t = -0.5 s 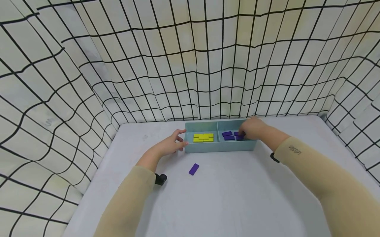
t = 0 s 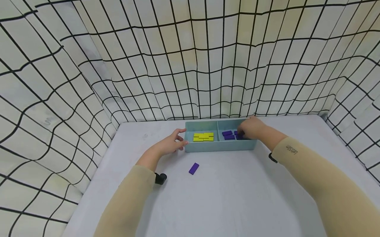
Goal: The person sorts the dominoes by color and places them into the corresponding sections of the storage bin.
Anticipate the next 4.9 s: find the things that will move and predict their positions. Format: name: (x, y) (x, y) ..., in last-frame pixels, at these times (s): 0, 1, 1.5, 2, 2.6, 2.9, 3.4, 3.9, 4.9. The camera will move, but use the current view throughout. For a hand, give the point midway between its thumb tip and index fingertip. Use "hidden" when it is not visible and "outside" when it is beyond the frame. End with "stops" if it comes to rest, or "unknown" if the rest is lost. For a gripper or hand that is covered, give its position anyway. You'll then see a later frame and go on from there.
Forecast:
purple domino: (194, 169) (194, 169) (194, 169) (194, 169) (194, 169) (194, 169) (194, 169) (196, 166) (232, 135)
right hand: (233, 135) (230, 133) (224, 141) (207, 156) (190, 164) (188, 166) (188, 168) (191, 165) (223, 138)

